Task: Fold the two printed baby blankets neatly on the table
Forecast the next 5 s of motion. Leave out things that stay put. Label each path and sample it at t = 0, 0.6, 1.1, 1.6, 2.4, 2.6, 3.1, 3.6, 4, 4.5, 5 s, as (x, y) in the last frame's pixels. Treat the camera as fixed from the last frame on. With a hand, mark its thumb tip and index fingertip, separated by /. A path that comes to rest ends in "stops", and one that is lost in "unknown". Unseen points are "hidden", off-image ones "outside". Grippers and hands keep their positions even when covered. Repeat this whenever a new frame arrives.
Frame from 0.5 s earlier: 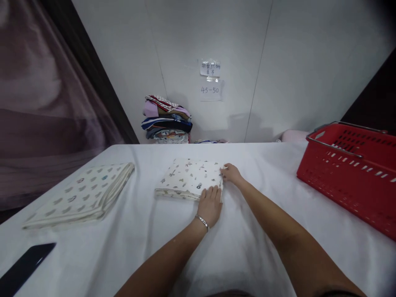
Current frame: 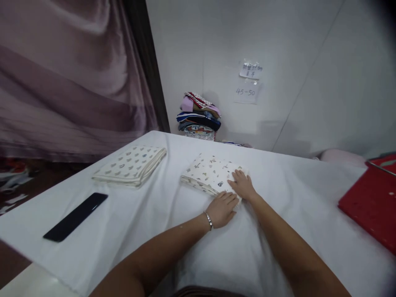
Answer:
white blanket with small scattered prints: (213, 175) (216, 173) (217, 173) (216, 174) (212, 179) (212, 178) (212, 181) stops
left hand: (236, 212)/(240, 200) (210, 187)/(209, 180) (194, 175)/(192, 171) (194, 167)/(189, 168) (200, 193)/(202, 184) (200, 193)/(202, 183) (192, 192)/(193, 182) (195, 194)/(195, 196) stops
right hand: (230, 181)/(232, 173) (214, 196)/(217, 183) (214, 195)/(217, 183) (217, 202)/(218, 183) (216, 208)/(215, 190) (217, 208)/(216, 190) (207, 213)/(204, 194) (212, 197)/(210, 196) (212, 199)/(209, 197) (214, 199)/(208, 195) (215, 200)/(207, 193)

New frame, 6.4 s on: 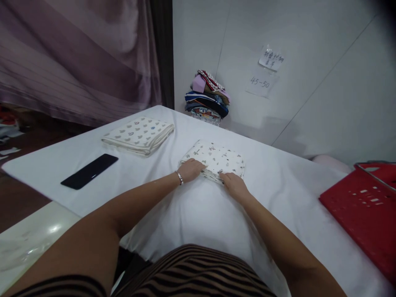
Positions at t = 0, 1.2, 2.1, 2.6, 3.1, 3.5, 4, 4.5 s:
left hand: (199, 170)/(206, 168) (191, 168)/(196, 167) (210, 170)/(210, 163) (209, 170)/(210, 163) (208, 151)/(204, 145) stops
right hand: (226, 182)/(219, 176) (225, 184)/(219, 180) (226, 178)/(222, 169) (224, 160)/(230, 155) (223, 161)/(230, 155) (213, 152)/(218, 146) (226, 154)/(232, 150) (244, 168)/(249, 165)

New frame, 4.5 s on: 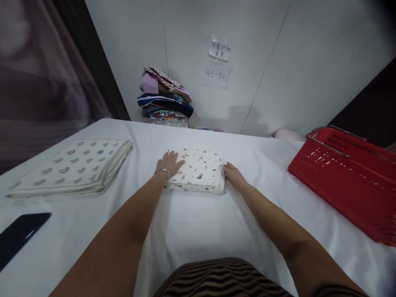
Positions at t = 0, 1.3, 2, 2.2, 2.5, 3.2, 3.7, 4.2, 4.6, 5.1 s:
left hand: (184, 161)/(177, 154) (218, 184)/(217, 187) (220, 187)/(219, 188) (220, 186)/(218, 189) (221, 188)/(220, 189) (221, 187)/(221, 187) (220, 194)/(222, 188) stops
right hand: (223, 166)/(227, 161) (223, 189)/(225, 192) (224, 189)/(224, 191) (224, 189)/(225, 192) (224, 190)/(225, 193) (224, 188)/(227, 193) (224, 189)/(226, 193) (224, 176)/(227, 183) (220, 171)/(222, 174) (218, 172)/(221, 174)

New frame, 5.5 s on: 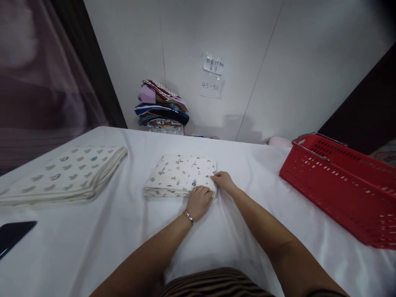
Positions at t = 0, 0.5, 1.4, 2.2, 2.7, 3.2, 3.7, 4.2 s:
left hand: (211, 197)/(213, 195) (211, 197)/(213, 196) (211, 198)/(214, 196) (211, 198)/(213, 197) (212, 198)/(214, 196) (212, 198)/(215, 195) (210, 201)/(212, 199) (160, 190)/(161, 183)
right hand: (211, 177)/(214, 180) (212, 178)/(215, 178) (212, 172)/(214, 170) (215, 167)/(215, 165) (214, 184)/(217, 181) (215, 185)/(218, 188) (207, 190)/(207, 179) (204, 204)/(199, 191)

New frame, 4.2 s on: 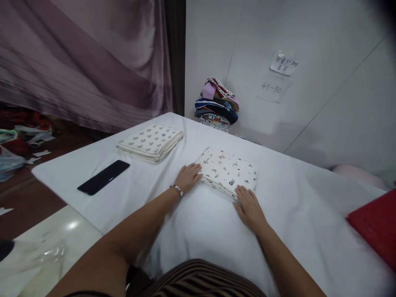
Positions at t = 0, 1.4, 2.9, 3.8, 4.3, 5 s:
white blanket with small scattered prints: (227, 171) (227, 172) (222, 170) (249, 194) stops
left hand: (202, 173)/(203, 168) (205, 173)/(208, 165) (217, 179)/(217, 170) (224, 181)/(224, 185) (233, 184)/(226, 188) (236, 183)/(231, 185)
right hand: (237, 203)/(234, 189) (241, 201)/(234, 190) (236, 166)/(236, 161) (267, 201)/(269, 209) (267, 189)/(266, 195) (267, 190)/(265, 190)

